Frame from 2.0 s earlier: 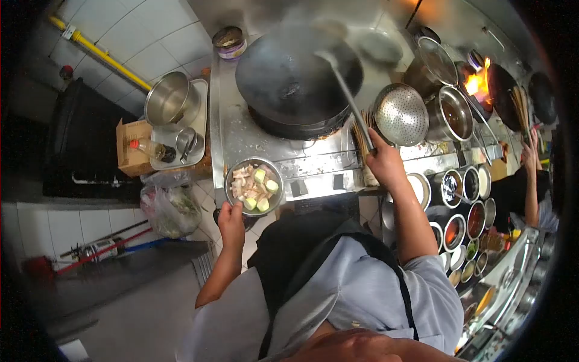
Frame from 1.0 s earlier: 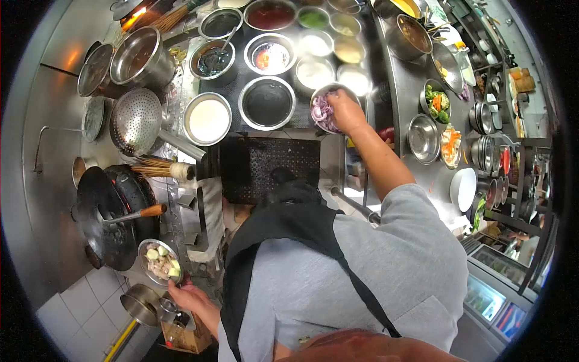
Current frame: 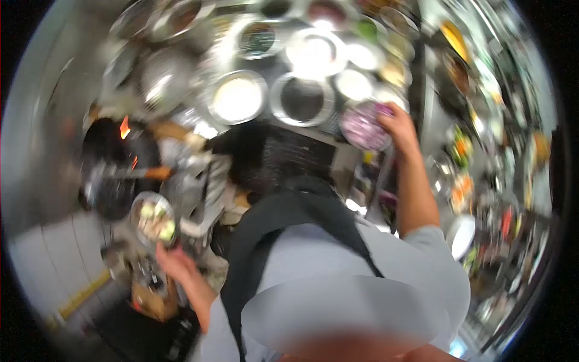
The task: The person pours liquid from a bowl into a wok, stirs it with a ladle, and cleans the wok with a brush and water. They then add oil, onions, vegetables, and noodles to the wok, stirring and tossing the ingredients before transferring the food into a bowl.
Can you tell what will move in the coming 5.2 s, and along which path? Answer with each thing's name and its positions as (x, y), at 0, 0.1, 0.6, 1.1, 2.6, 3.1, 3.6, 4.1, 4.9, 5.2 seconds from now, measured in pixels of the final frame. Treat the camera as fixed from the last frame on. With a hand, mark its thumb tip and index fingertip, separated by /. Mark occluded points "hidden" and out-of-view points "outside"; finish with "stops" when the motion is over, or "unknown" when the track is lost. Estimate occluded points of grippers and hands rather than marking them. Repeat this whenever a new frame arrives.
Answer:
long steel ladle with wooden handle: (128, 173) (128, 173) (128, 173) (121, 176) (113, 159) (265, 88) (347, 91) (270, 81) (132, 168) (132, 168)
small steel bowl: (154, 220) (151, 225) (158, 277) (125, 255) (145, 276) (127, 222) (181, 161) (127, 184) (86, 202) (283, 148)
handful of sliced red onion: (385, 110) (354, 96) (109, 183) (106, 201) (106, 201) hidden hidden hidden hidden hidden
left hand: (160, 239)/(161, 231) (157, 248)/(158, 241) (167, 292)/(168, 291) (134, 270)/(138, 269) (154, 288)/(157, 285) (128, 242)/(133, 238) (168, 187)/(174, 188) (133, 204)/(140, 205) (96, 226)/(101, 222) (232, 156)/(233, 151)
right hand: (377, 118)/(373, 107) (348, 105)/(344, 91) (108, 184)/(108, 179) (123, 181)/(113, 162) (129, 163)/(123, 153) (278, 167)/(285, 130) (363, 144)/(361, 119) (340, 141)/(324, 123) (148, 176)/(142, 165) (294, 178)/(291, 160)

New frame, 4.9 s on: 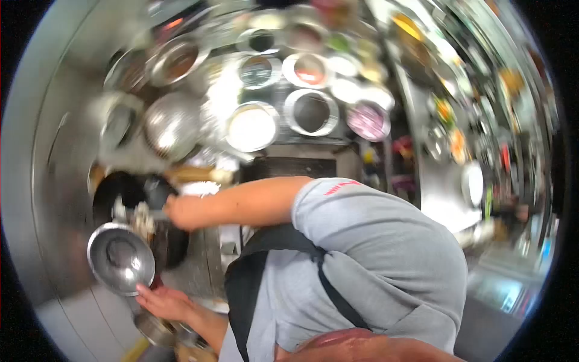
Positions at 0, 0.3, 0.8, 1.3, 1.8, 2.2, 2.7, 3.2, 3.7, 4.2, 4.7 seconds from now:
long steel ladle with wooden handle: (149, 214) (149, 214) (149, 214) (149, 214) (149, 214) (149, 214) (138, 221) (136, 217) (133, 210) (152, 227) (152, 227)
small steel bowl: (121, 259) (342, 136) (446, 192) (449, 191) (455, 192) hidden hidden hidden hidden hidden hidden
wide empty steel bowl: (436, 142) (436, 142) (436, 142) (440, 160) (448, 187) hidden hidden hidden hidden hidden hidden
black wok: (127, 206) (127, 206) (127, 206) (127, 206) (127, 206) (127, 206) (127, 206) (127, 206) (127, 206) (130, 229) (130, 229)
dark gray cloth: (228, 290) (228, 290) (228, 290) (228, 290) (228, 290) (228, 290) (229, 290) (206, 282) (192, 251) (172, 248) (173, 250)
left hand: (137, 285)/(141, 281) (296, 158)/(292, 157) (433, 182)/(426, 184) (430, 153)/(424, 156) (429, 186)/(423, 182) (320, 229)/(317, 225) (230, 296)/(229, 303) (192, 294)/(192, 284) (181, 262)/(184, 255) (159, 257)/(163, 249) (160, 247)/(163, 242)
right hand: (184, 221)/(173, 212) (333, 178)/(324, 166) (419, 227)/(413, 228) (458, 201)/(457, 200) (467, 185)/(470, 180) (327, 192)/(307, 174) (171, 226)/(165, 215) (171, 173)/(154, 176) (156, 194)/(145, 190) (250, 189)/(253, 192) (237, 168)/(235, 172)

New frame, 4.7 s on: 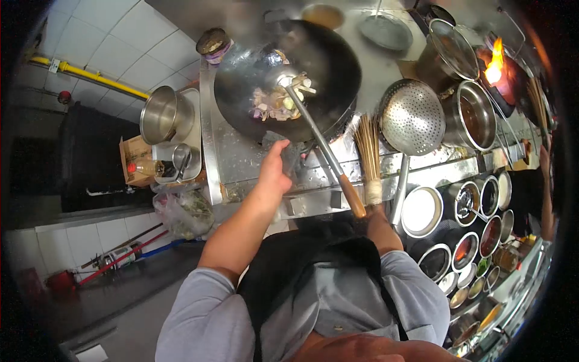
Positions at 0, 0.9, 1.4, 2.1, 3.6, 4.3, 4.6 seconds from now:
long steel ladle with wooden handle: (317, 134) (317, 134) (314, 89) (322, 132) (323, 119) (317, 106) (340, 114)
black wok: (288, 81) (285, 82) (279, 80) (280, 100) (279, 87) stops
dark gray cloth: (284, 152) (284, 157) (281, 161) (278, 186) (271, 162) (263, 194) (278, 166)
left hand: (287, 140)/(293, 140) (291, 138)/(298, 138) (275, 138)/(289, 137) (290, 172)/(297, 170) (280, 135)/(289, 135) (269, 174)/(283, 173) (284, 138)/(294, 138)
right hand: (371, 185)/(367, 184) (346, 192)/(353, 155) (342, 126)/(342, 111) (373, 183)/(368, 150) (397, 159)/(386, 130) (342, 131)/(339, 108) (411, 150)/(401, 121)

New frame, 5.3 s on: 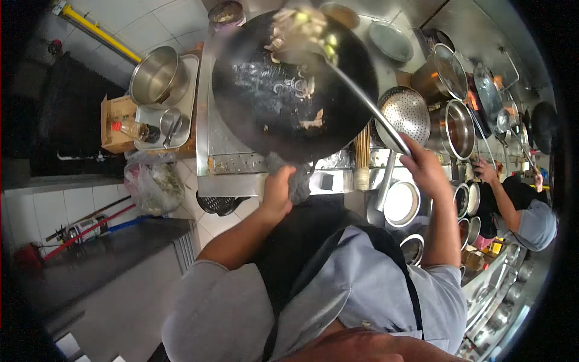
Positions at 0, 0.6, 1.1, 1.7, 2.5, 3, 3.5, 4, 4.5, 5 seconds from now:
long steel ladle with wooden handle: (362, 98) (346, 73) (346, 88) (353, 84) (420, 53) (418, 50) stops
black wok: (295, 85) (298, 65) (300, 65) (305, 63) stops
dark gray cloth: (291, 178) (295, 137) (300, 135) (294, 136) (255, 209) (251, 211) (253, 208) (252, 211) (254, 209) (258, 202)
left hand: (289, 167)/(296, 166) (292, 121)/(296, 125) (295, 116)/(303, 119) (299, 121)/(306, 125) (251, 202)/(257, 199) (248, 202)/(251, 198) (251, 200)/(253, 195) (251, 203)/(253, 199) (251, 201)/(254, 197) (254, 192)/(256, 188)
right hand: (405, 161)/(404, 136) (359, 120)/(364, 109) (369, 135)/(373, 116) (375, 127)/(376, 108) (428, 52)/(428, 56) (428, 51)/(430, 56) (434, 47)/(427, 50) (434, 46)/(434, 50) (436, 47)/(434, 51) (437, 46)/(426, 50)

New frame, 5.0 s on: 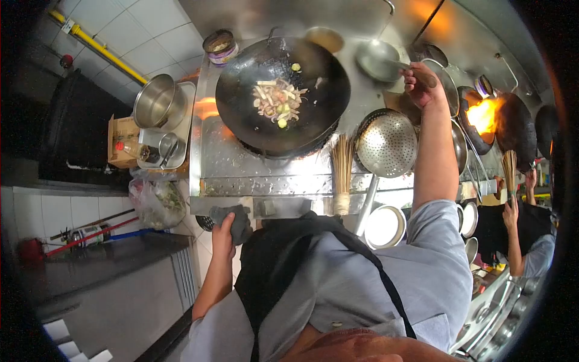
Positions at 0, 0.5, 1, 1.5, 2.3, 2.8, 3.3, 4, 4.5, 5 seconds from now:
long steel ladle with wooden handle: (396, 66) (394, 64) (379, 81) (314, 93) (384, 92) (382, 70) (386, 67) (391, 65) (388, 62) (368, 84)
dark gray cloth: (235, 223) (275, 164) (277, 163) (272, 163) (265, 170) (222, 234) (219, 275) (217, 264) (209, 249) (275, 165)
left hand: (231, 214)/(235, 210) (267, 144)/(277, 145) (275, 148)/(280, 148) (271, 151)/(275, 153) (264, 155)/(270, 156) (218, 233)/(224, 230) (226, 275)/(226, 276) (222, 262)/(220, 257) (212, 244)/(210, 241) (266, 146)/(277, 147)
right hand: (413, 61)/(402, 68) (413, 62)/(401, 69) (398, 113)/(391, 107) (333, 129)/(331, 107) (387, 127)/(385, 125) (396, 72)/(392, 76) (396, 63)/(396, 68) (400, 58)/(400, 63) (403, 61)/(401, 67) (384, 133)/(381, 113)

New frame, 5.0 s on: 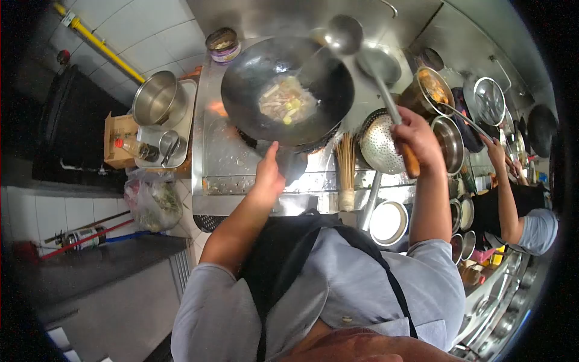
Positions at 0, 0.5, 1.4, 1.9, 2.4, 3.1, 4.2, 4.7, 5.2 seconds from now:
long steel ladle with wooden handle: (378, 83) (413, 70) (168, 103) (146, 126) (140, 123) (228, 98) (338, 108) (330, 153) (414, 266)
dark gray cloth: (285, 161) (268, 185) (192, 265) (211, 307) (180, 276) (238, 183) (247, 192) (235, 204) (240, 211)
left hand: (276, 142)/(286, 143) (263, 173)/(270, 173) (195, 262)/(195, 261) (213, 303)/(215, 308) (180, 271)/(181, 268) (230, 173)/(241, 172) (255, 188)/(251, 186) (237, 215)/(232, 197) (238, 219)/(237, 200)
right hand: (393, 128)/(389, 111) (400, 97)/(403, 87) (182, 115)/(184, 110) (148, 123)/(149, 124) (146, 120)/(148, 121) (247, 113)/(249, 117) (348, 162)/(353, 162) (316, 205)/(317, 200) (375, 297)/(384, 284)

